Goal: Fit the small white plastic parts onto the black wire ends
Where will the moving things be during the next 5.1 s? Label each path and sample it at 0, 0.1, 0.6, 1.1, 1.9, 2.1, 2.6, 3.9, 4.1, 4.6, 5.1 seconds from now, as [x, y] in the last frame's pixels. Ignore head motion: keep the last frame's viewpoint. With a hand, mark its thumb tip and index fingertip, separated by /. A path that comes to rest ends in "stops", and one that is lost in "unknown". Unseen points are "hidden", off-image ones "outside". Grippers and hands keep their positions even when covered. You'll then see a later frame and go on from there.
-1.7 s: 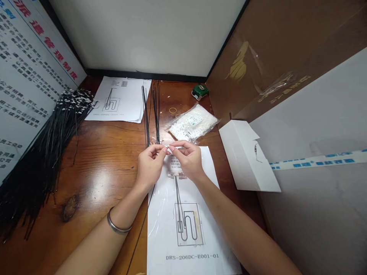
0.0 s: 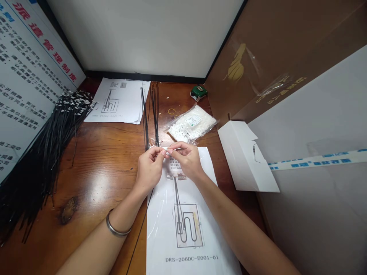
thin black wire: [148, 205] [148, 205] [148, 205] [148, 206] [155, 208] [155, 208] [157, 208] [154, 208] [155, 207] [153, 207] [148, 210]
small white plastic part: [167, 149] [167, 149] [167, 149] [167, 149] [169, 152] [169, 152] [169, 151] [169, 153] [169, 152] [169, 152] [175, 143]
left hand: [166, 150]/[168, 153] [166, 150]/[168, 154] [166, 150]/[168, 154] [166, 150]/[167, 151] [168, 155]/[170, 159] [168, 155]/[170, 159] [167, 156]/[169, 160] [167, 157]/[169, 162] [167, 156]/[169, 160] [169, 156]/[171, 159] [170, 163]/[171, 160]
right hand: [167, 150]/[170, 151] [167, 150]/[169, 151] [166, 150]/[169, 152] [168, 149]/[169, 150] [169, 152]/[171, 152] [170, 153]/[171, 153] [169, 152]/[171, 153] [168, 153]/[171, 155] [167, 152]/[170, 154] [167, 153]/[170, 154] [176, 145]/[176, 145]

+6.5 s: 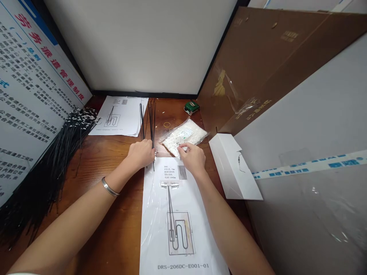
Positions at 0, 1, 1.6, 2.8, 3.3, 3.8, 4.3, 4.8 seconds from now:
thin black wire: hidden hidden [153, 137] [157, 145] [147, 198] [135, 213] [133, 211] [137, 205]
small white plastic part: hidden [180, 142] [161, 144] [158, 152] [161, 148] [161, 150] [153, 159] [156, 153]
left hand: [154, 148]/[151, 149] [150, 146]/[149, 149] [153, 153]/[153, 158] [160, 175]/[161, 176] [142, 223]/[143, 230] [119, 229]/[119, 221] [156, 154]/[156, 157] [156, 152]/[155, 154]
right hand: [180, 148]/[179, 149] [181, 144]/[179, 145] [167, 147]/[165, 146] [159, 154]/[158, 153] [163, 149]/[162, 149] [163, 151]/[162, 150] [155, 160]/[154, 159] [158, 154]/[157, 153]

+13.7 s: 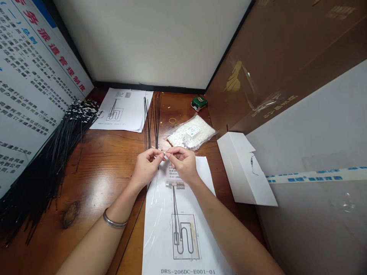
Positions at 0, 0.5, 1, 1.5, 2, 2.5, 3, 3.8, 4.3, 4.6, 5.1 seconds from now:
thin black wire: [140, 209] [140, 208] [140, 209] [140, 209] [148, 205] hidden hidden hidden hidden hidden hidden
thin black wire: hidden hidden hidden hidden hidden hidden hidden hidden [152, 123] [149, 127] [155, 175]
small white plastic part: [165, 154] [165, 153] [165, 153] [165, 152] [185, 141] hidden hidden hidden hidden hidden hidden
small white plastic part: hidden hidden hidden hidden hidden hidden hidden [186, 140] [185, 140] [176, 143] [162, 156]
left hand: [165, 154]/[164, 157] [165, 154]/[164, 157] [165, 154]/[165, 156] [164, 153]/[165, 156] [166, 170]/[167, 169] [110, 156]/[109, 151] [129, 141]/[127, 135] [153, 144]/[153, 145] [154, 134]/[152, 136] [148, 128]/[148, 132] [155, 177]/[154, 184]
right hand: [166, 153]/[167, 154] [166, 153]/[167, 154] [166, 153]/[168, 154] [166, 153]/[168, 153] [185, 142]/[185, 144] [190, 144]/[186, 145] [186, 144]/[185, 142] [188, 140]/[186, 142] [188, 141]/[185, 143] [177, 144]/[177, 145] [164, 159]/[165, 159]

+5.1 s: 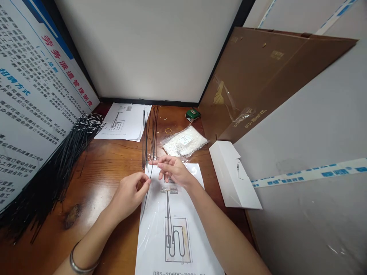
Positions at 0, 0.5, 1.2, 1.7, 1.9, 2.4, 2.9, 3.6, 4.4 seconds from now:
thin black wire: [150, 180] [136, 209] [134, 207] [141, 205] [143, 206] [138, 206] [138, 207] stops
small white plastic part: [156, 162] [163, 161] [160, 159] [162, 155] [162, 155] [161, 155] [161, 157] stops
left hand: [150, 181]/[149, 187] [133, 215]/[127, 225] [157, 153]/[157, 156] [163, 157]/[164, 159] [163, 157]/[163, 162] stops
right hand: [158, 165]/[159, 165] [163, 162]/[163, 161] [161, 164]/[164, 164] [164, 155]/[165, 155] [163, 156]/[165, 154] [162, 156]/[164, 155] [162, 157]/[163, 156] stops

